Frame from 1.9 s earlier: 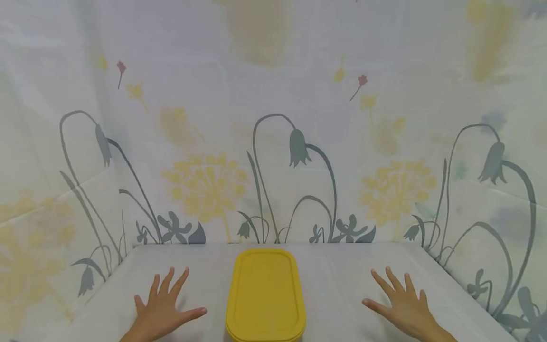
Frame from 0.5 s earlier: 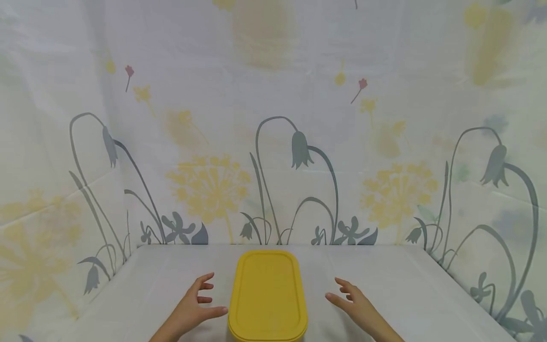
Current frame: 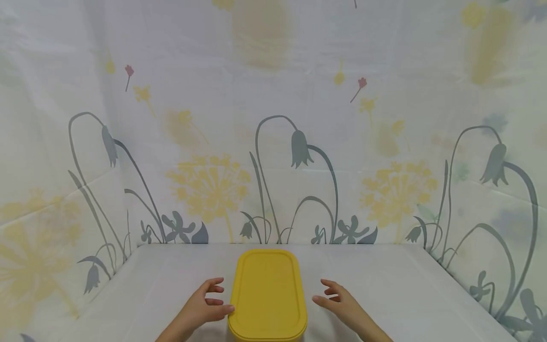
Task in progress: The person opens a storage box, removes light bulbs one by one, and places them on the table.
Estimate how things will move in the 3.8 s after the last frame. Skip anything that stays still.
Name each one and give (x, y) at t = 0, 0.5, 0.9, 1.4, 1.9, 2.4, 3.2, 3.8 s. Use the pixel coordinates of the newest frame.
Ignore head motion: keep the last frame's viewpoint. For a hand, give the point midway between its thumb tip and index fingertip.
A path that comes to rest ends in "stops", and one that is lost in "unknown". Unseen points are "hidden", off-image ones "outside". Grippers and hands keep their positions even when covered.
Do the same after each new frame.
yellow box lid: (268, 293) (268, 293) (268, 293) (269, 292) (268, 292) (263, 281) (238, 268) (206, 269)
left hand: (231, 291) (238, 295) (239, 297) (241, 296) (240, 297) (234, 286) (206, 273) (174, 276)
right hand: (318, 287) (306, 290) (302, 292) (303, 294) (302, 293) (299, 284) (272, 271) (244, 275)

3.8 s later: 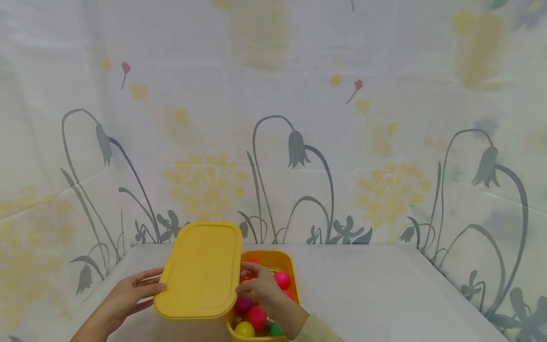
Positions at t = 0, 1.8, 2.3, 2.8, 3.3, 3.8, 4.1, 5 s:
yellow box lid: (202, 269) (158, 303) (161, 307) (162, 303) stops
right hand: (240, 275) (190, 315) (191, 316) (196, 288) (216, 264) (234, 255) (242, 254) (250, 277)

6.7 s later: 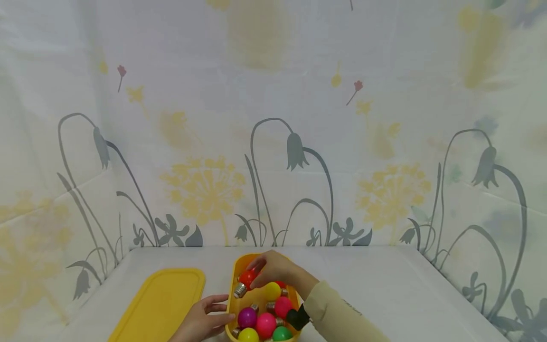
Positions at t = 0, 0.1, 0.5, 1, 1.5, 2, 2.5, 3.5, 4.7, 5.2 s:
red light bulb: (247, 280) (248, 278) (259, 274) (274, 276) (293, 275) (308, 271) (316, 268) (316, 276) (313, 275) (310, 272)
right hand: (253, 278) (254, 277) (264, 272) (279, 274) (297, 274) (311, 270) (321, 267) (322, 276) (323, 273) (321, 264)

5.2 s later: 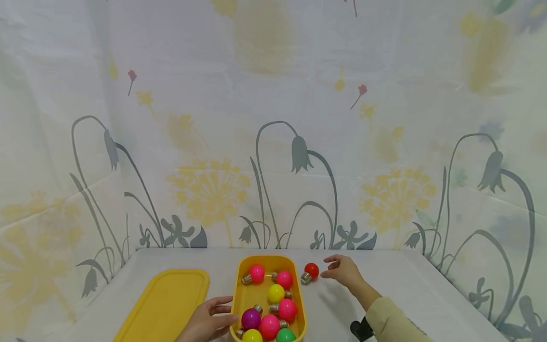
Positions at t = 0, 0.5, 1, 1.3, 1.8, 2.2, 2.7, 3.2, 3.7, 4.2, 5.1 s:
pink light bulb: (256, 274) (256, 274) (256, 274) (256, 274) (256, 274) (256, 274) (255, 273) (256, 279) (248, 290) (246, 283) (266, 276)
right hand: (325, 267) (315, 260) (299, 255) (287, 252) (271, 256) (263, 261) (259, 270) (260, 276) (251, 286) (247, 280) (269, 274)

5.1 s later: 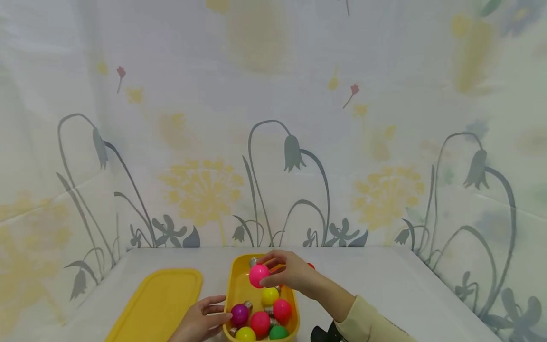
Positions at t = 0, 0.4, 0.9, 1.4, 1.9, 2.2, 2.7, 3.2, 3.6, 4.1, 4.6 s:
pink light bulb: (259, 275) (276, 277) (303, 271) (316, 271) (320, 274) (318, 280) (317, 283) (314, 279) stops
right hand: (262, 272) (278, 274) (305, 268) (318, 267) (322, 272) (321, 276) (320, 279) (325, 274) (325, 266) (320, 259) (312, 255)

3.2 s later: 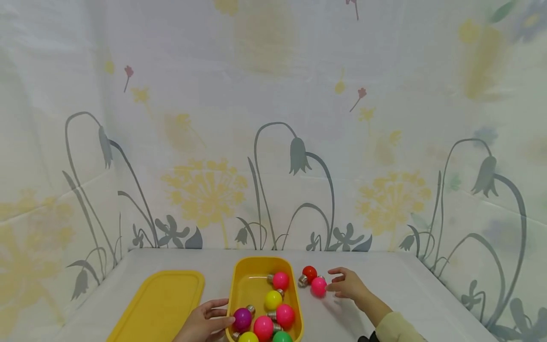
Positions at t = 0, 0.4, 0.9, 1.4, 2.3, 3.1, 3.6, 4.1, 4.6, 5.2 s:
pink light bulb: (280, 280) (280, 280) (280, 280) (280, 280) (280, 280) (280, 280) (255, 283) (245, 282) stops
right hand: (329, 278) (329, 271) (325, 264) (317, 259) (291, 254) (269, 256) (266, 262) (253, 277) (247, 281) (248, 277)

